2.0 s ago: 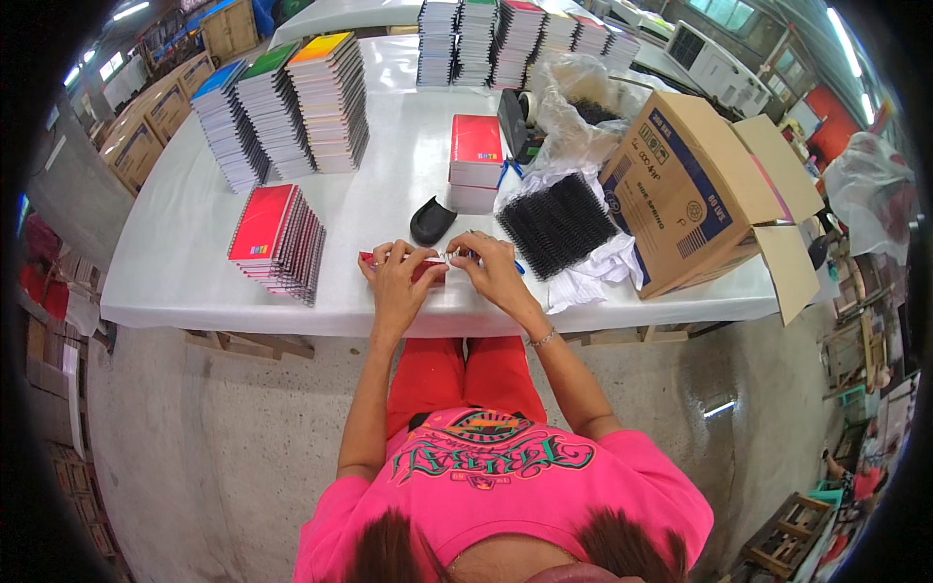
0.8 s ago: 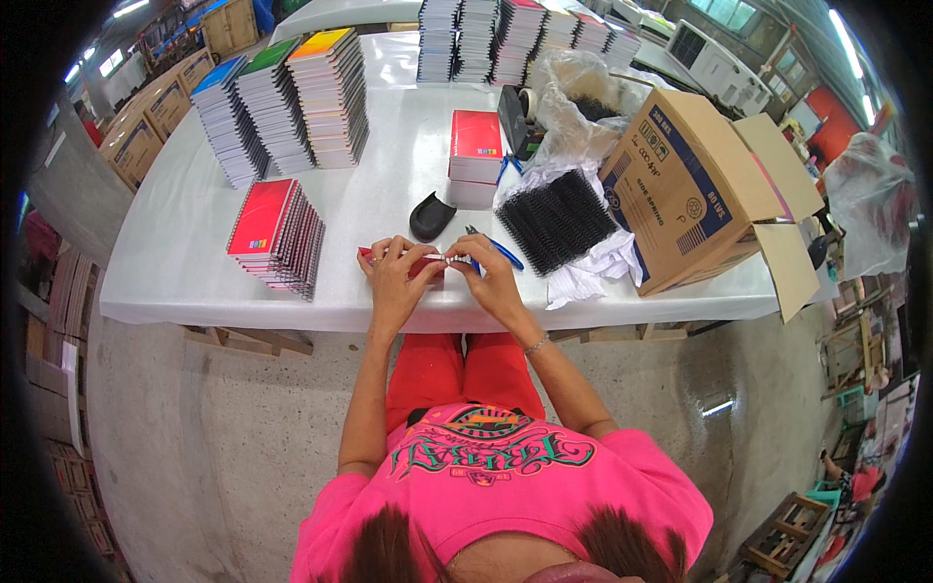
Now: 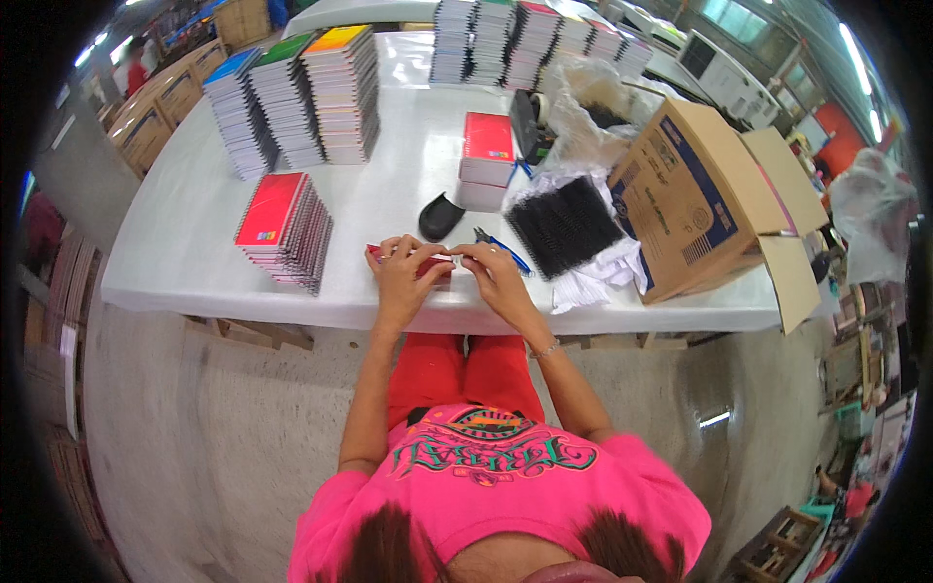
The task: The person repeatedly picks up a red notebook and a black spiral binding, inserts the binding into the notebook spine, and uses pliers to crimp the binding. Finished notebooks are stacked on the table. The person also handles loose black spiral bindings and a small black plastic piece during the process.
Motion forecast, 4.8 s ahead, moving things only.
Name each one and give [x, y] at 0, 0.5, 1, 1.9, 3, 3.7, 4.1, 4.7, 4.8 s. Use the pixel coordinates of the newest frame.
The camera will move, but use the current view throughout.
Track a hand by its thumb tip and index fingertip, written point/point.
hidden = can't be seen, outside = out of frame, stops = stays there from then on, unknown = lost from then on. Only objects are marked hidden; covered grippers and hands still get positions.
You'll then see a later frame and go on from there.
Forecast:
red notebook: [411, 259] [417, 262] [413, 262] [414, 260] [414, 265] [387, 280] [386, 274] [407, 275] [406, 276]
black spiral binding coil: [484, 264] [492, 268] [486, 263] [483, 254] [478, 259] [470, 288] [464, 281] [486, 299] [479, 293]
small black plastic piece: [440, 217] [440, 217] [440, 217] [440, 217] [446, 217] [417, 244] [416, 242] [456, 264] [454, 264]
left hand: [448, 268]/[441, 252] [455, 270]/[449, 254] [451, 268]/[445, 254] [446, 264]/[445, 246] [408, 263]/[385, 249] [381, 279]/[358, 263] [382, 275]/[360, 256] [416, 283]/[382, 246] [415, 285]/[379, 244]
right hand: [464, 260]/[457, 250] [465, 265]/[461, 254] [464, 264]/[458, 257] [461, 256]/[462, 253] [466, 226]/[465, 215] [435, 281]/[427, 254] [426, 259]/[431, 247] [474, 264]/[470, 271] [466, 272]/[470, 272]

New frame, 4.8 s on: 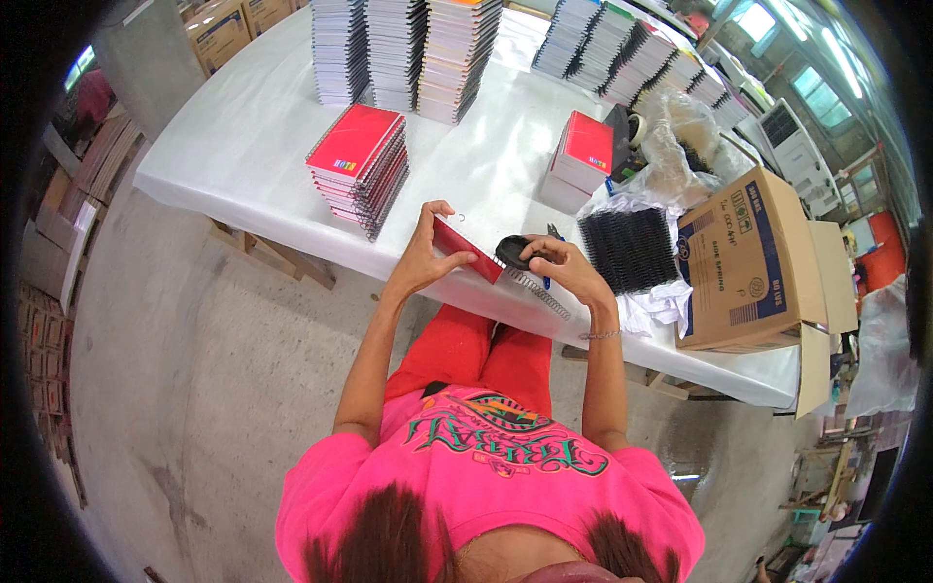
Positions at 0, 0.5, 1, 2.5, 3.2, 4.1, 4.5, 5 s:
red notebook: [468, 249] [465, 249] [465, 250] [474, 255] [497, 245] stops
black spiral binding coil: [535, 289] [524, 291] [515, 291] [493, 265] [504, 234] [498, 229] stops
small black plastic piece: [519, 252] [525, 253] [516, 262] [482, 232] [520, 206] stops
blue-handled pliers: [553, 261] [553, 261] [553, 261] [553, 261] [552, 256] [583, 249] [568, 271] [470, 270]
left hand: [475, 261]/[449, 209] [476, 266]/[441, 196] [477, 268]/[449, 201] [481, 270]/[461, 208] [473, 238]/[460, 216] [466, 237]/[457, 223] [462, 234]/[456, 225] [461, 235]/[464, 222]
right hand: [531, 264]/[531, 265] [526, 272]/[535, 265] [531, 271]/[533, 270] [492, 243]/[502, 242] [554, 230]/[557, 221] [580, 257]/[591, 241] [591, 261]/[562, 242] [465, 289]/[483, 250]

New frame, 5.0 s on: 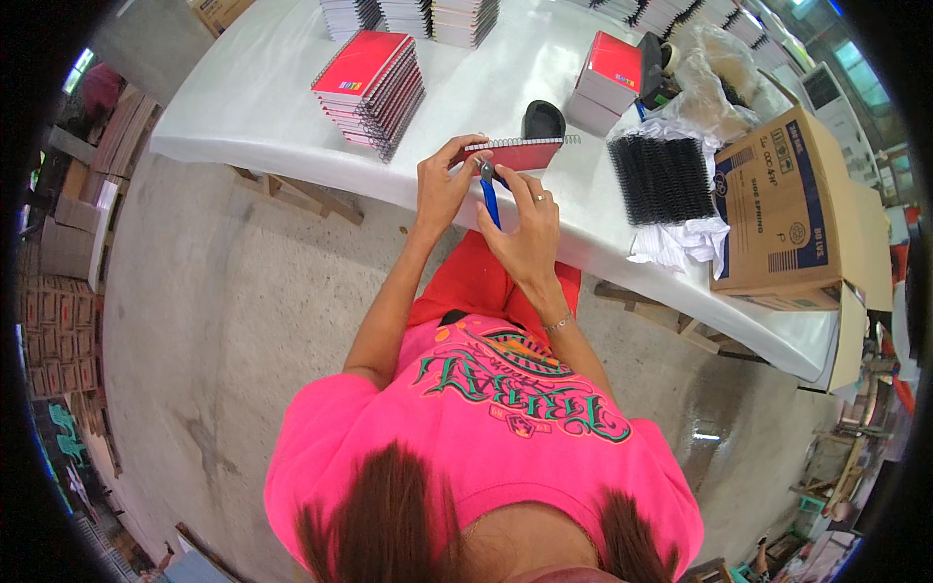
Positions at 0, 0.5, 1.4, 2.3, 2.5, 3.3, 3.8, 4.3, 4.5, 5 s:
red notebook: [515, 156] [516, 154] [380, 2] [368, 69] [368, 71] [366, 60] stops
red notebook: [615, 61] [615, 61] [615, 61] [615, 61] [615, 61] [615, 61] [623, 66] [567, 110] [534, 146] [501, 161]
black spiral binding coil: [522, 143] [521, 140] outside hidden hidden hidden [338, 57] stops
blue-handled pliers: [491, 191] [484, 187] [584, 172] [584, 171] [585, 170] [601, 179] stops
left hand: [480, 154]/[483, 140] [475, 158]/[483, 138] [322, 13]/outside [408, 30]/[421, 45] [410, 31]/[423, 45] [435, 15]/[456, 14] [520, 89]/[535, 85] [540, 105]/[544, 90] [505, 136]/[512, 119] [535, 183]/[507, 153]
right hand: [484, 208]/[502, 167] [484, 201]/[496, 166] [574, 175]/[586, 156] [574, 179]/[585, 159] [575, 179]/[585, 161] [626, 133]/[631, 125] [632, 81]/[633, 87] [585, 152]/[595, 138] [676, 180]/[689, 175] [680, 196]/[690, 192]

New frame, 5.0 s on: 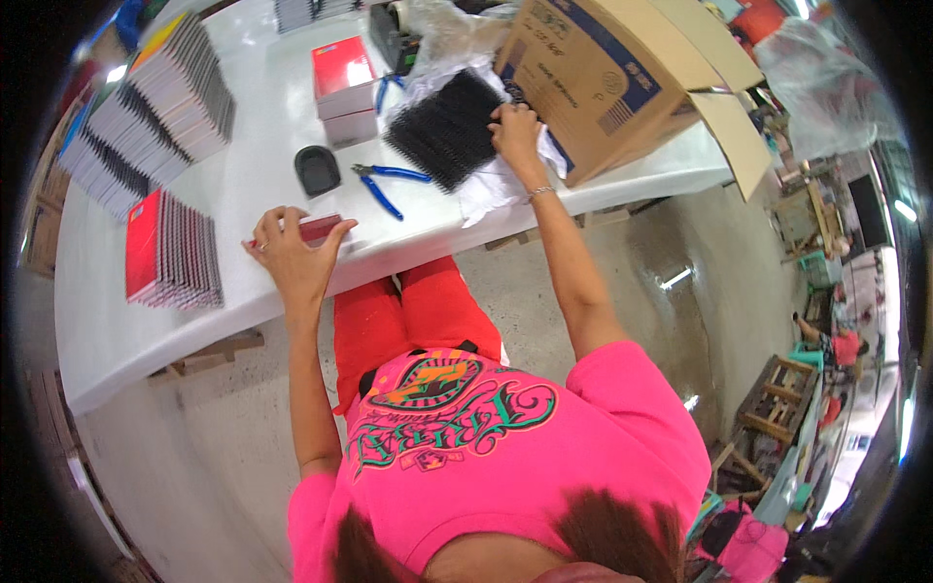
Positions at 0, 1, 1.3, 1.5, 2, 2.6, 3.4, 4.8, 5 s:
black spiral binding coil: hidden [506, 119] [494, 122] [430, 189] [370, 194] [378, 189] [389, 196] [398, 227] [384, 241]
small black plastic piece: [316, 171] [316, 171] [316, 171] [316, 171] [316, 171] [316, 171] [323, 165] [346, 200] [346, 206]
left hand: [345, 224]/[305, 218] [338, 217]/[311, 215] [338, 214]/[313, 210] [339, 215]/[313, 211] [357, 214]/[325, 209] [343, 210]/[319, 200] [314, 214]/[281, 202] [329, 227]/[281, 206] [329, 229]/[282, 207]
right hand: [492, 126]/[498, 116] [503, 97]/[508, 92] [483, 86]/[480, 79] [391, 152]/[391, 136] [362, 200]/[357, 188] [356, 200]/[355, 193] [349, 170]/[333, 161] [353, 207]/[369, 198] [353, 215]/[368, 202]

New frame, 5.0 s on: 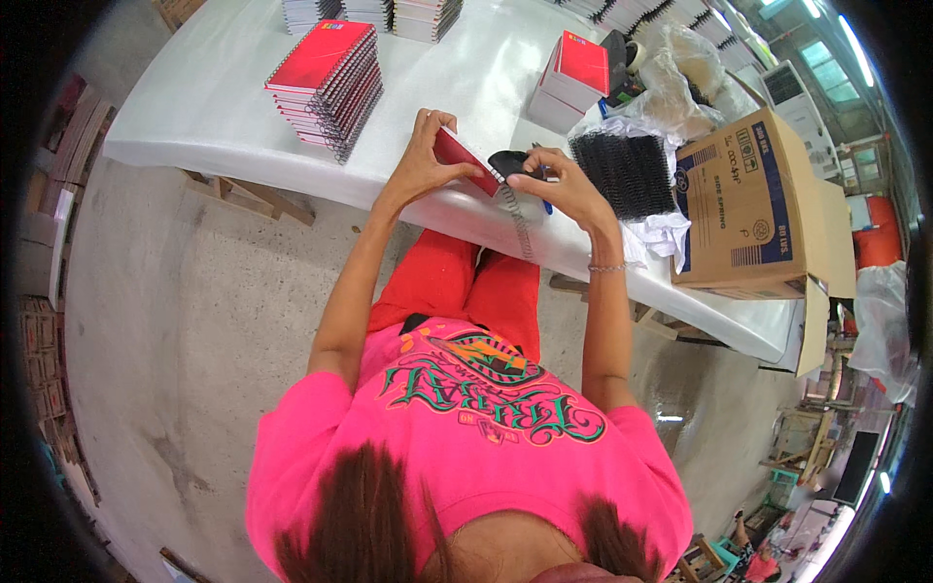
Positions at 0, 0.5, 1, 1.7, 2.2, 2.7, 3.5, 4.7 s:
black spiral binding coil: [518, 216] [519, 204] [512, 195] [510, 195] [503, 189] [494, 180] [489, 167] [486, 143]
small black plastic piece: [513, 166] [518, 169] [517, 159] [501, 148] [508, 146] [487, 137] [487, 127] [544, 141]
blue-handled pliers: [548, 192] [548, 192] [548, 192] [548, 192] [548, 192] [548, 192] [548, 192] [575, 179]
left hand: [479, 172]/[453, 125] [478, 170]/[449, 124] [480, 173]/[452, 116] [476, 177]/[447, 104] [475, 177]/[451, 106] [474, 181]/[451, 110] [478, 176]/[458, 111] [451, 150]/[444, 148]
right hand: [515, 177]/[527, 176] [531, 166]/[532, 171] [529, 166]/[531, 171] [506, 158]/[513, 161] [494, 156]/[513, 154] [484, 151]/[497, 151] [488, 136]/[493, 141] [540, 195]/[583, 173]

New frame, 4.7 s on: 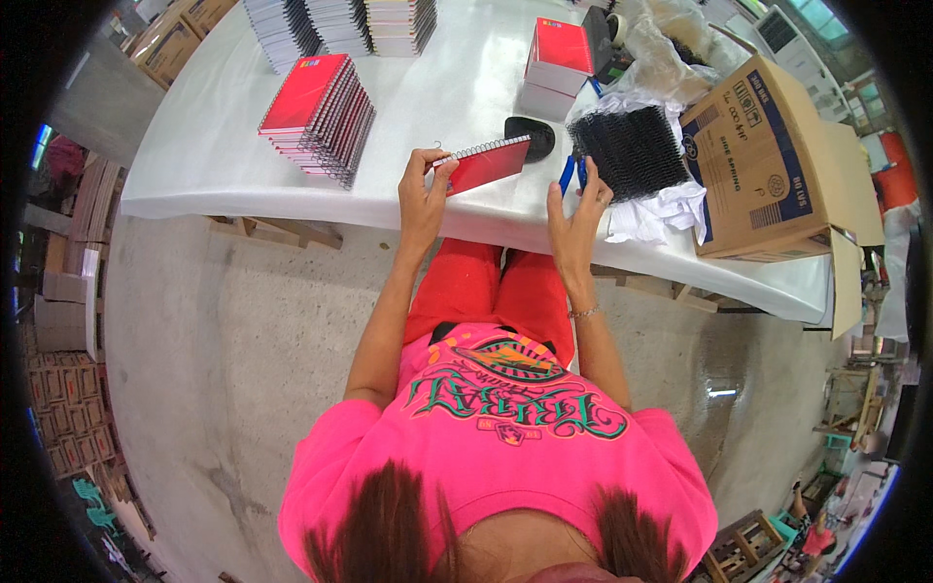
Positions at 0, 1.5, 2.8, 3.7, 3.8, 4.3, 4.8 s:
red notebook: [483, 165] [427, 142] [303, 90] stops
red notebook: [563, 45] [563, 45] [563, 45] [492, 115] [485, 149] [488, 171] [481, 173]
black spiral binding coil: [485, 147] [430, 116] [278, 89] stops
blue-handled pliers: [574, 169] [526, 193] [573, 175] stops
left hand: [451, 161]/[444, 160] [393, 157]/[388, 145] [265, 108]/[260, 114] [466, 128]/[471, 84] [476, 149]/[498, 107] [478, 180]/[494, 154] [533, 186]/[500, 169]
right hand: [547, 190]/[586, 161] [523, 211]/[525, 178] [583, 93]/[600, 83] [522, 123]/[519, 106] [515, 150]/[506, 137] [663, 162]/[675, 151] [662, 178]/[670, 171]

